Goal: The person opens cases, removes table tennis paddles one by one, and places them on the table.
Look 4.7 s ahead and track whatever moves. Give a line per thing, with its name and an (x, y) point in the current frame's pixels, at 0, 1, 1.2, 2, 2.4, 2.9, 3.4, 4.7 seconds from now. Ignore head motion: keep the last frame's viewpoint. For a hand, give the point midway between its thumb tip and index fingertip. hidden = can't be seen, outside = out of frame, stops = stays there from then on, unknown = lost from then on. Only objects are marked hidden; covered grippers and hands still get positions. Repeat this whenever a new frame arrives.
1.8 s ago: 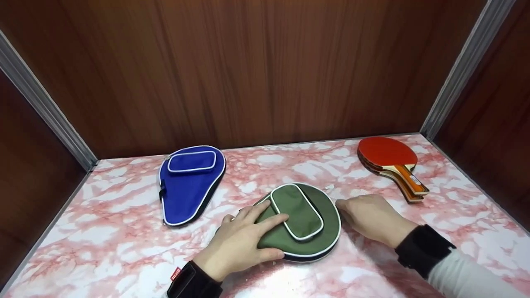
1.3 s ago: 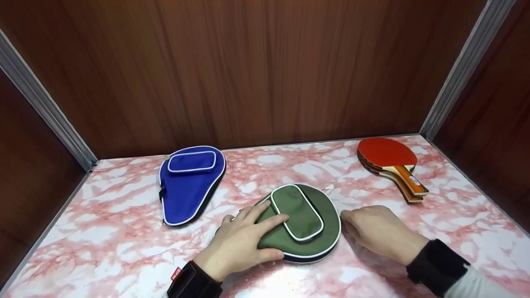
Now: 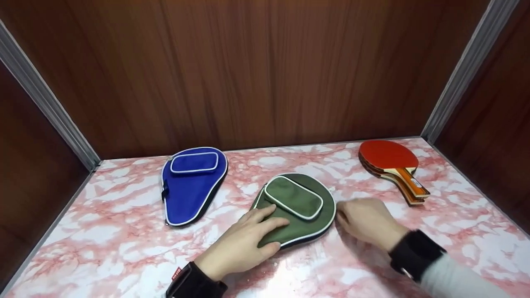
left hand: (288, 228) (289, 224) (289, 224) (289, 225) (294, 227) (299, 225) stops
right hand: (342, 215) (339, 213) (338, 217) (329, 230) (332, 214) (330, 207) (323, 222) (316, 255)

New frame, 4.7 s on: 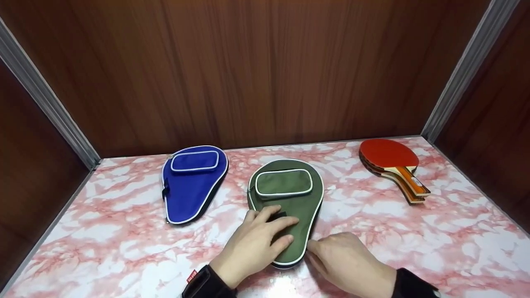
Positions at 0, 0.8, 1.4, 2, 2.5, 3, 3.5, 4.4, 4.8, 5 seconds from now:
left hand: (299, 224) (296, 223) (290, 224) (290, 224) (289, 224) (289, 224) (285, 220) (315, 219) (307, 215) (305, 213)
right hand: (317, 254) (327, 250) (331, 253) (318, 268) (298, 270) (286, 264) (310, 242) (329, 210) stops

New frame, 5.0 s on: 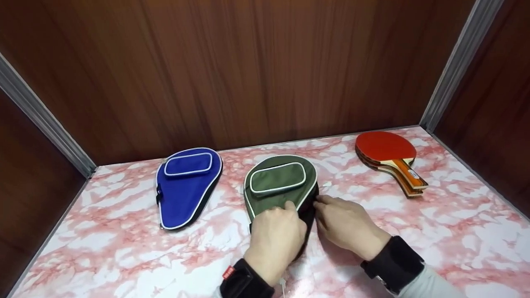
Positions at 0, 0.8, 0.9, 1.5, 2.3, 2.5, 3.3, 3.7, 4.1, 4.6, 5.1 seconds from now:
green paddle case: (281, 197) (257, 209) (254, 209) (251, 208) (249, 208) (248, 208) stops
red paddle with purple striped handle: hidden (289, 191) (289, 191) (289, 191) (289, 190) (289, 191) (288, 187) (296, 177) (321, 162) (329, 161) (328, 163)
left hand: (298, 213) (250, 204) (244, 204) (222, 219) (225, 220) (225, 220) (222, 223) stops
right hand: (320, 208) (318, 206) (318, 206) (319, 206) (289, 220) (293, 221) (310, 210) (320, 199) (339, 180) (346, 179) (346, 187)

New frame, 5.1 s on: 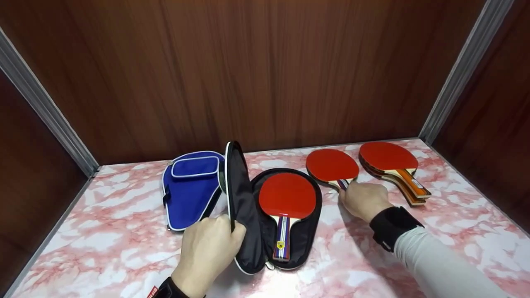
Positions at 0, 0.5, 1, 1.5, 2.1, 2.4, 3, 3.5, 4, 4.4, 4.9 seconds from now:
right hand: (352, 194) (352, 197) (353, 197) (350, 195) (303, 217) (290, 229) (285, 233) (287, 236) (296, 238) (301, 239) (308, 228)

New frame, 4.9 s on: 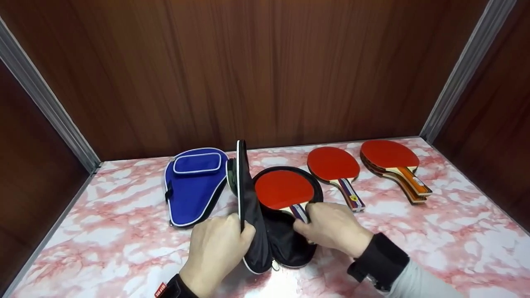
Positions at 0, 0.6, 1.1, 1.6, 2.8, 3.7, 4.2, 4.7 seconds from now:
green paddle case: (267, 215) (269, 216) (268, 216) (271, 213) (271, 213) (271, 213) (288, 206) (291, 208)
red paddle with purple striped handle: (289, 195) (294, 193) (296, 191) (312, 174) (337, 164) stops
left hand: (245, 227) (245, 226) (244, 226) (244, 226) (243, 227) (247, 222) (286, 214) (308, 223)
right hand: (310, 224) (325, 215) (327, 213) (338, 197) (357, 187) (357, 191) (359, 187) (346, 187)

